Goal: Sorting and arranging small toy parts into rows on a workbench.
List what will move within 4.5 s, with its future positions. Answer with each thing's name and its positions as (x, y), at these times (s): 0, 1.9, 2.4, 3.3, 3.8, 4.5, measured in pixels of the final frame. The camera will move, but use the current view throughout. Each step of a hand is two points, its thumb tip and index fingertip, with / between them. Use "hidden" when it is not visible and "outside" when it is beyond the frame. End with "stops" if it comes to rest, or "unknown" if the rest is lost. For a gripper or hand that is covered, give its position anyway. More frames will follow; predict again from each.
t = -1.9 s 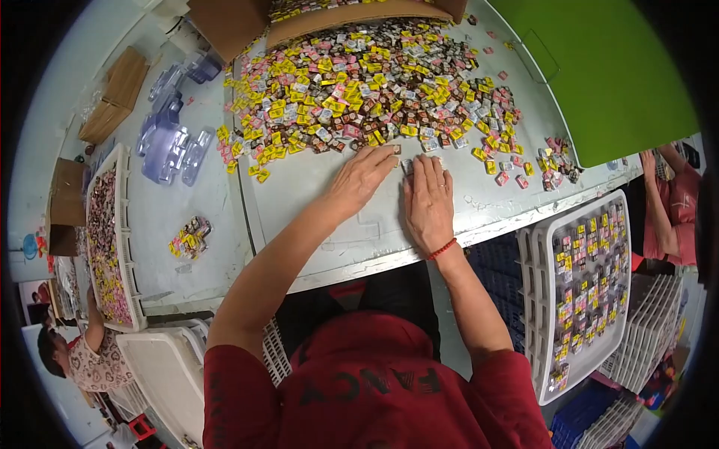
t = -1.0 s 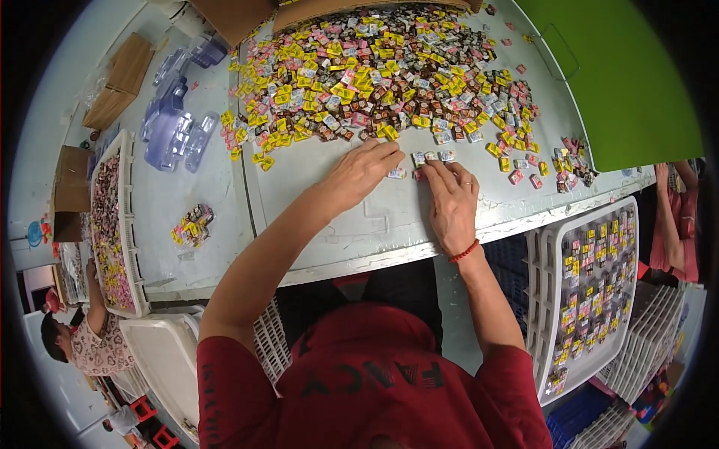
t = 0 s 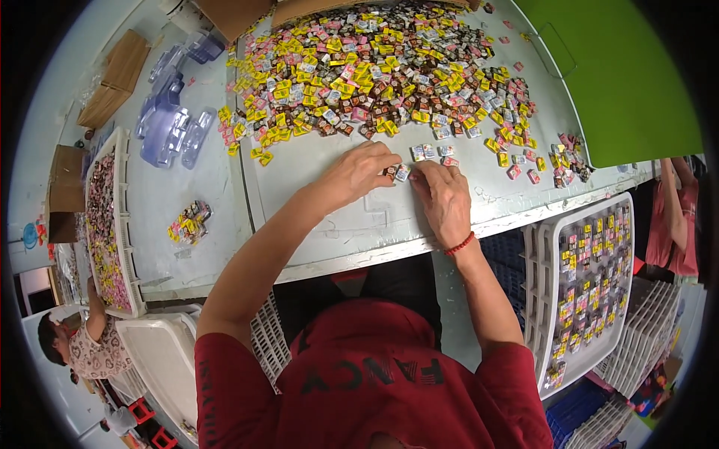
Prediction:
small yellow toy packet: hidden hidden hidden (309, 160) (312, 166) (368, 176)
small brown toy packet: hidden hidden hidden hidden (378, 149) (433, 184)
left hand: (387, 184)/(397, 162) (317, 146)/(318, 133) (307, 143)/(303, 128) (310, 168)/(310, 152) (324, 176)/(317, 158) (373, 187)/(375, 159)
right hand: (419, 179)/(419, 164) (403, 168)/(404, 152) (334, 146)/(332, 137) (326, 152)/(325, 144) (377, 157)/(378, 143) (430, 194)/(441, 172)

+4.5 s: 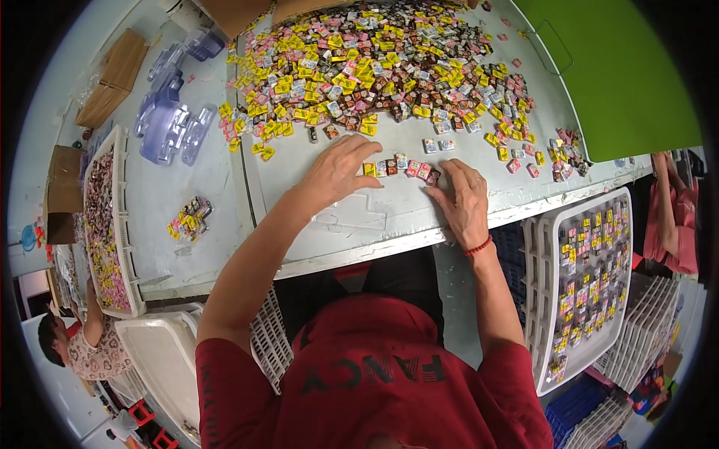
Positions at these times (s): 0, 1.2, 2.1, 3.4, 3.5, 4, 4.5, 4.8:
small brown toy packet: (391, 166) (391, 166) (391, 166) (391, 166) (391, 166) (391, 166) (395, 168) (374, 170)
small white toy packet: (401, 162) (401, 162) (401, 162) (401, 162) (401, 162) (401, 162) (405, 171) (385, 170)
small pink toy packet: (413, 168) (413, 168) (413, 168) (413, 168) (413, 168) (413, 168) (415, 169) (395, 170)
small pink toy packet: (424, 171) (424, 171) (424, 171) (424, 171) (424, 171) (424, 171) (411, 171) (403, 171)
small black toy packet: (312, 134) hidden (321, 154) (325, 159) (323, 158) (312, 151) stops
left hand: (374, 181)/(376, 153) (345, 164)/(344, 146) (322, 161)/(320, 144) (340, 175)/(343, 149) (343, 173)/(346, 145) (375, 185)/(386, 158) (388, 176)/(398, 156) (367, 176)/(379, 157)
right hand: (431, 188)/(441, 165) (441, 195)/(451, 168) (441, 193)/(450, 166) (434, 186)/(438, 160) (436, 186)/(440, 158) (436, 190)/(442, 155) (422, 178)/(420, 159) (406, 177)/(405, 159)

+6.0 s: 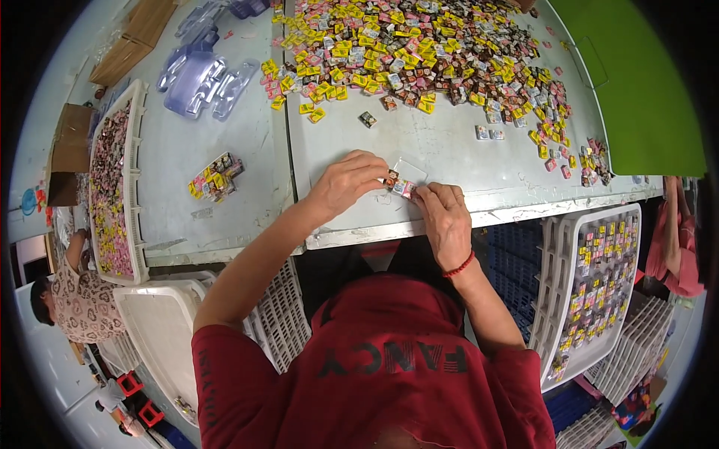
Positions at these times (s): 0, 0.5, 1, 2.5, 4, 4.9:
small white toy packet: (399, 185) (401, 184) hidden hidden (430, 189) (430, 189)
small yellow toy packet: (426, 108) (426, 108) (426, 108) (426, 108) (426, 102) (418, 124)
left hand: (381, 189)/(386, 175) (386, 192)/(391, 167) (385, 185)/(392, 159) (417, 199)/(423, 183) (377, 131)/(371, 117) (417, 134)/(418, 120)
right hand: (422, 200)/(420, 186) (419, 203)/(419, 189) (410, 201)/(410, 182) (437, 190)/(443, 184) (430, 119)/(433, 108) (477, 138)/(488, 130)

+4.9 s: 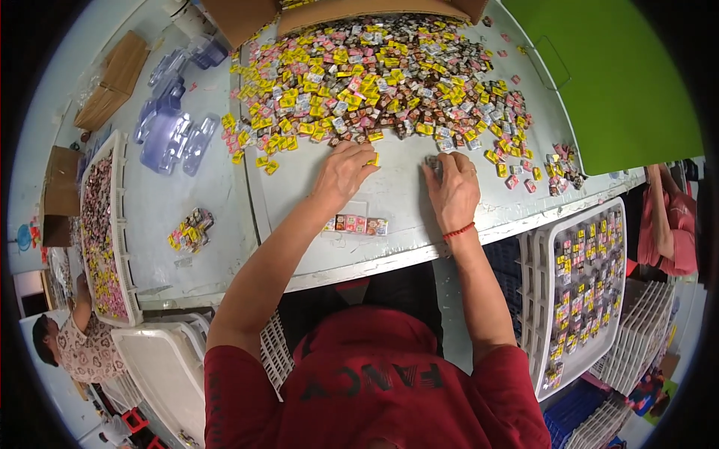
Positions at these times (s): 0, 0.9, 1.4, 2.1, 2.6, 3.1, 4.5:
clear plastic blister tray: (356, 222) (356, 222) (356, 222) (356, 210) (285, 218) (184, 237) hidden
stack of filled blister trays: (191, 230) (191, 230) (191, 230) (191, 230) (191, 230) (191, 230) (215, 214)
small yellow toy packet: hidden hidden hidden (324, 214) (258, 218) (174, 212) hidden
small grey-white toy packet: (330, 223) hidden hidden (333, 215) (260, 223) hidden hidden
small brown toy packet: (340, 223) (340, 223) (342, 220) (344, 216) (271, 224) hidden hidden
small white toy packet: (382, 227) (382, 227) (385, 221) (388, 215) (314, 225) hidden hidden
small pink toy packet: (351, 223) (351, 223) (351, 223) (356, 214) (284, 222) hidden hidden
small pink toy packet: (361, 224) (361, 224) (361, 224) (367, 214) (294, 223) hidden hidden
small brown toy packet: (372, 226) (372, 226) (375, 221) (379, 215) (305, 223) hidden hidden
small black toy packet: hidden hidden hidden (345, 197) (273, 205) hidden hidden
small yellow toy packet: (372, 161) (357, 200) (359, 202) (357, 197) (285, 204) hidden hidden
small white toy packet: (433, 164) (393, 190) (382, 194) (368, 198) (296, 206) hidden hidden
left hand: (373, 169)/(372, 156) (354, 204)/(357, 193) (352, 213)/(358, 200) (309, 210)/(306, 193) (249, 218)/(246, 204) (169, 203)/(170, 191) (196, 256)/(215, 241)
right hand: (433, 166)/(444, 156) (399, 196)/(398, 180) (368, 213)/(368, 202) (400, 209)/(404, 190) (328, 204)/(326, 196) (197, 252)/(199, 243) (186, 225)/(210, 204)

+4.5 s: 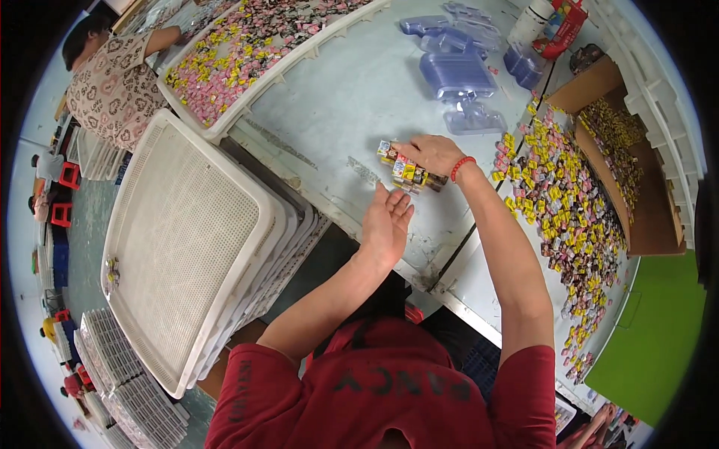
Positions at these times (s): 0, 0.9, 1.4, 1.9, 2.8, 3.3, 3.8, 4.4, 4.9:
stack of filled blister trays: (410, 167) (421, 176) (413, 170) (439, 196) (245, 185) (157, 206) (129, 242) (131, 231) (130, 226)
left hand: (376, 182)/(395, 188) (409, 164)/(409, 171) (405, 153)/(420, 162) (422, 164)/(439, 161) (237, 168)/(251, 160) (154, 201)/(160, 208) (124, 239)/(132, 245) (125, 229)/(137, 235) (139, 220)/(141, 232)
right hand: (392, 148)/(413, 156) (408, 149)/(427, 167) (462, 174)/(439, 178) (486, 214)/(461, 204) (382, 248)/(377, 239) (348, 228)/(345, 217) (255, 245)/(242, 234) (257, 244)/(251, 238) (259, 244)/(252, 237)

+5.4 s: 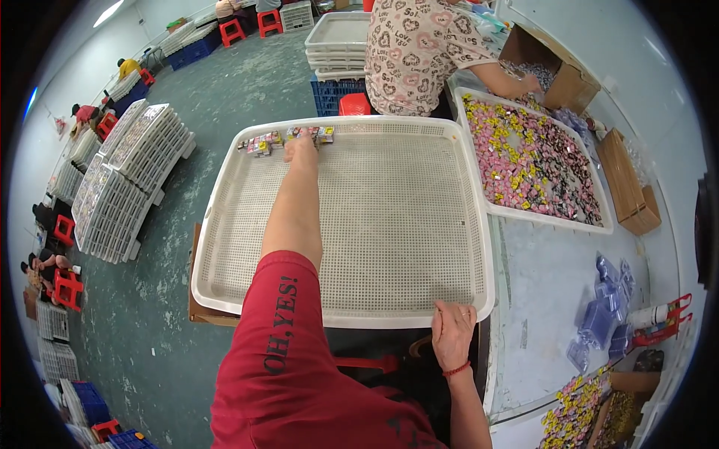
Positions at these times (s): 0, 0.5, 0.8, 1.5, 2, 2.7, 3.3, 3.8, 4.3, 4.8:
stack of filled blister trays: (311, 136) (302, 134) (324, 146) stops
thin stack of empty blister trays: (579, 352) (579, 352) (579, 352) (577, 353) (550, 367) (548, 362) (535, 381) (535, 381) (535, 381) (541, 378)
thick stack of empty blister trays: (597, 320) (597, 320) (597, 320) (597, 320) (597, 320) (597, 320) (592, 319) (582, 332) (592, 349) (592, 349)
left hand: (309, 132)/(294, 146) (317, 127)/(308, 129) (512, 220)/(516, 204) (562, 358)/(570, 352) (536, 378)/(536, 369) (540, 366)/(536, 363) (578, 324)/(597, 296) (589, 324)/(577, 315) (553, 385)/(556, 372) (531, 386)/(529, 379)
right hand: (439, 312)/(439, 303) (425, 316)/(437, 302) (449, 359)/(460, 352) (469, 399)/(477, 393) (469, 415)/(477, 408) (472, 428)/(476, 421) (490, 423)/(492, 418) (490, 423)/(491, 418) (494, 422)/(497, 417) (495, 422)/(499, 418)

